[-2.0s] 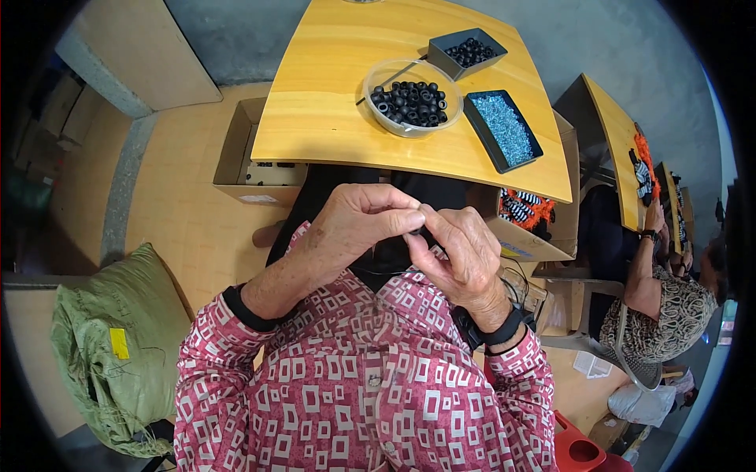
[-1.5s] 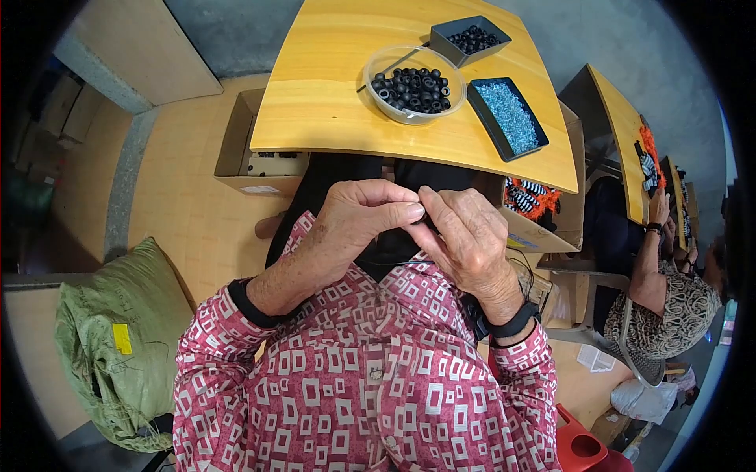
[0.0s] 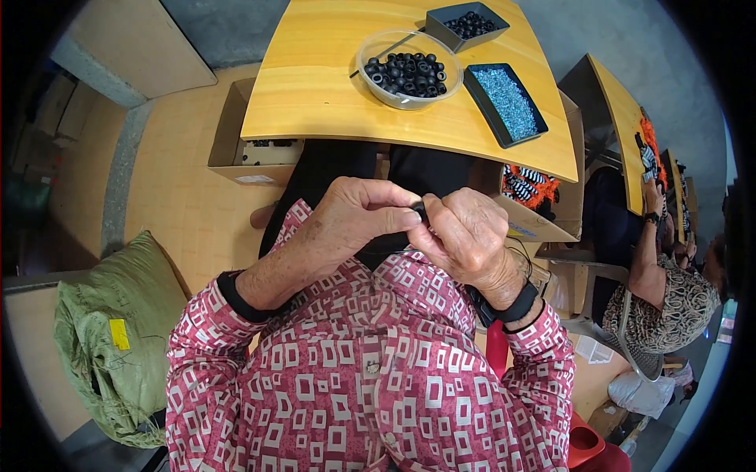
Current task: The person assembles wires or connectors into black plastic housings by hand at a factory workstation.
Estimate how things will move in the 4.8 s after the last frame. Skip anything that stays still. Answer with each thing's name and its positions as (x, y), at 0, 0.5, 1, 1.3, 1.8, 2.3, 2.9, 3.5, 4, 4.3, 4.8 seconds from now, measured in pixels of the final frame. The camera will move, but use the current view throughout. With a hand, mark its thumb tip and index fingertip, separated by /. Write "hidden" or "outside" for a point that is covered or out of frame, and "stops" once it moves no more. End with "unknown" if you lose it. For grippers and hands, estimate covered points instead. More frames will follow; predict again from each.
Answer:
round black plastic housing: (418, 211) (435, 201) (442, 189) (443, 186) (459, 182) (287, 107) hidden hidden hidden hidden hidden
left hand: (415, 223)/(422, 209) (408, 194)/(424, 186) (410, 196)/(423, 193) (408, 192)/(421, 189) (417, 186)/(428, 176) (278, 105)/(286, 92) (230, 120)/(235, 118) (265, 105)/(246, 92) (268, 105)/(245, 92) (274, 104)/(252, 91) (267, 114)/(245, 97)
right hand: (416, 217)/(428, 200) (431, 199)/(443, 188) (433, 192)/(447, 178) (437, 184)/(453, 172) (455, 186)/(478, 164) (418, 188)/(423, 161) (436, 182)/(437, 165) (423, 186)/(423, 170) (421, 182)/(423, 165) (433, 191)/(435, 178) (485, 89)/(482, 76)

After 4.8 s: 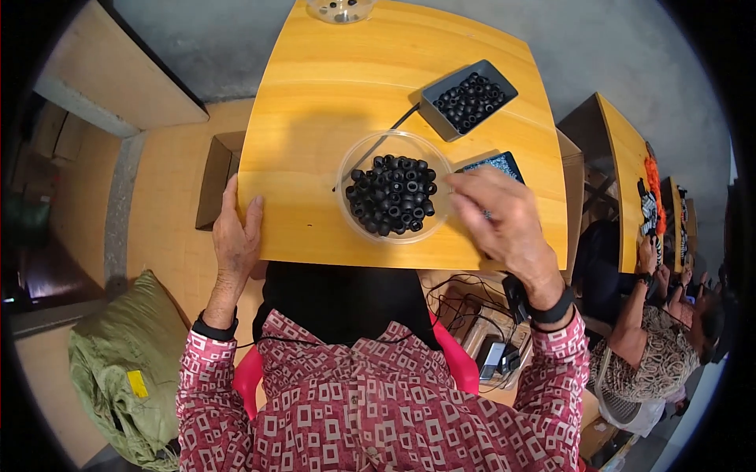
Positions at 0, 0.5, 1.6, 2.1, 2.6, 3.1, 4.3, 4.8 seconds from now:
round black plastic housing: hidden (415, 186) (377, 273) (386, 287) (387, 265) (389, 266) (389, 269) hidden
left hand: (256, 199)/(234, 176) (252, 203)/(230, 177) (370, 275)/(375, 258) (377, 285)/(383, 274) (378, 262)/(390, 255) stops
right hand: (460, 196)/(459, 180) (416, 204)/(418, 182) (389, 286)/(391, 270) (494, 204)/(495, 192) (492, 195)/(488, 187) (496, 194)/(498, 188) (506, 191)/(508, 186) (508, 188)/(510, 185)

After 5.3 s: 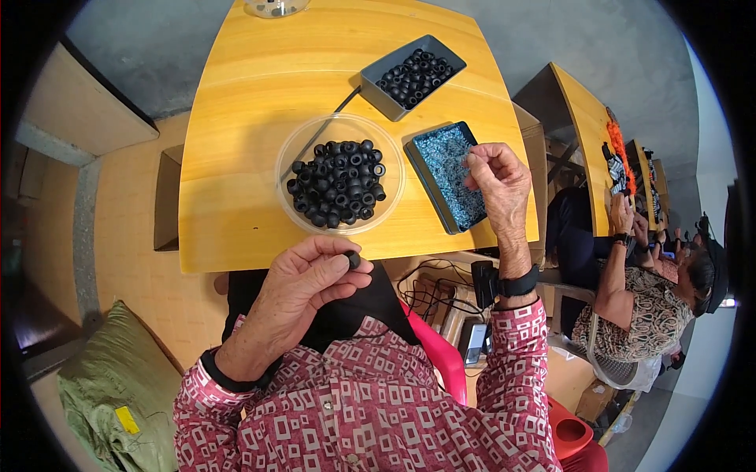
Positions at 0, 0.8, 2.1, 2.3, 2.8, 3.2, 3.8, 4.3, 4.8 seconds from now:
round black plastic housing: hidden (353, 263) (367, 258) (367, 249) (368, 247) (365, 241) (361, 244) (360, 245) (352, 258)
small metal spring: (467, 156) (468, 159) (451, 183) (418, 235) (380, 253) (388, 244) (380, 246) (369, 252) (358, 258)
right hand: (472, 158)/(472, 155) (471, 168)/(469, 155) (458, 180)/(461, 177) (429, 237)/(434, 228) (387, 258)/(390, 250) (392, 251)/(402, 244) (391, 251)/(398, 245) (376, 258)/(374, 242) (394, 245)/(390, 214)

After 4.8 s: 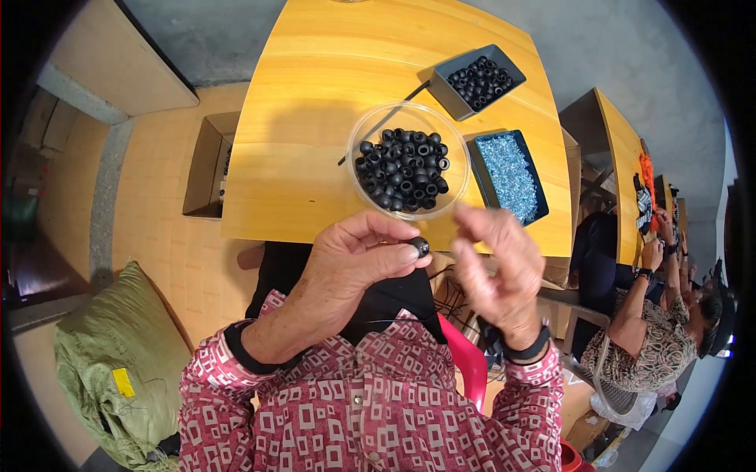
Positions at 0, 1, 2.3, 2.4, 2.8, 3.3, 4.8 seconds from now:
round black plastic housing: (418, 247) (350, 300) (356, 350) (356, 361) (348, 340) (305, 308) (283, 292)
clear plastic bowl of black parts: (408, 162) (398, 219) (396, 274) (396, 280) (392, 272) (368, 269) (383, 270)
small metal spring: (424, 248) hidden hidden hidden hidden (309, 308) (286, 291)
left hand: (406, 251)/(409, 230) (343, 306)/(348, 247) (351, 361)/(354, 303) (351, 368)/(357, 309) (344, 351)/(346, 295) (294, 319)/(296, 257) (267, 305)/(276, 240)
right hand: (460, 240)/(465, 208) (457, 253)/(459, 202) (445, 295)/(454, 243) (440, 295)/(449, 244) (439, 293)/(446, 244) (408, 294)/(411, 252) (416, 252)/(425, 249)

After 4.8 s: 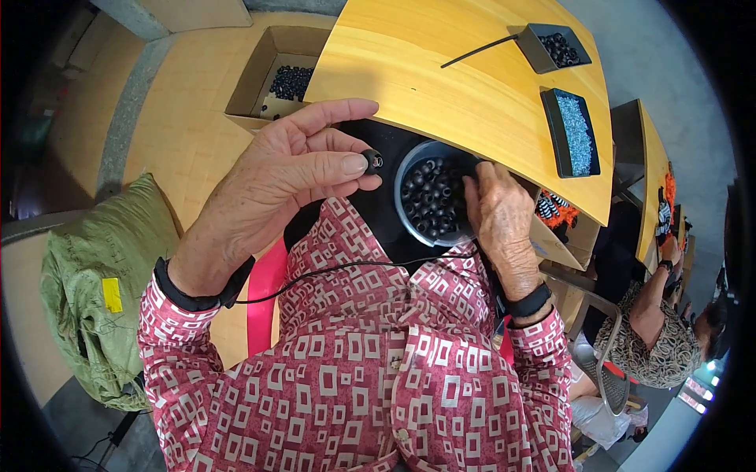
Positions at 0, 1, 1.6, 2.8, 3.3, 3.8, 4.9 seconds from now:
round black plastic housing: (372, 162) (382, 169) (382, 170) (392, 174) (403, 189) (475, 214) (517, 232)
small metal spring: (377, 162) (387, 169) (386, 171) (397, 176) (408, 190) (477, 214) (519, 233)
small black plastic plunger insert: hidden hidden hidden hidden hidden (495, 192) (529, 228)
left hand: (363, 163)/(370, 112) (377, 170)/(381, 119) (377, 170)/(380, 120) (387, 176)/(390, 126) (397, 187)/(406, 141) (469, 212)/(480, 175) (504, 227)/(518, 206)
right hand: (474, 182)/(484, 179) (476, 210)/(472, 200) (475, 204)/(481, 174) (413, 188)/(418, 178) (427, 177)/(430, 168) (501, 203)/(502, 177) (522, 241)/(536, 223)

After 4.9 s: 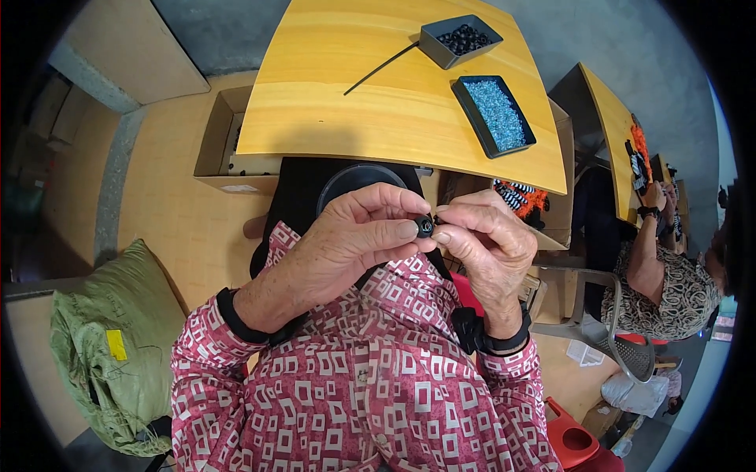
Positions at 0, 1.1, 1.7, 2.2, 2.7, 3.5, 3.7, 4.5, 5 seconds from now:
round black plastic housing: (424, 227) (424, 224) (422, 229) (426, 229) (422, 226) (415, 220) (417, 223) (416, 223) (409, 219)
small black plastic plunger insert: (438, 219) (441, 225) (431, 230) (441, 224) (435, 226) (422, 219) stops
left hand: (406, 225)/(420, 202) (410, 231)/(419, 210) (415, 241)/(420, 216) (410, 231)/(419, 217) (412, 234)/(418, 216) (406, 227)/(408, 212) (405, 227)/(408, 215) (401, 225)/(408, 211) (395, 225)/(401, 208)
right hand: (436, 235)/(443, 213) (446, 237)/(448, 217) (437, 246)/(437, 225) (448, 237)/(454, 219) (440, 240)/(443, 224) (427, 233)/(426, 215) (430, 233)/(429, 214) stops

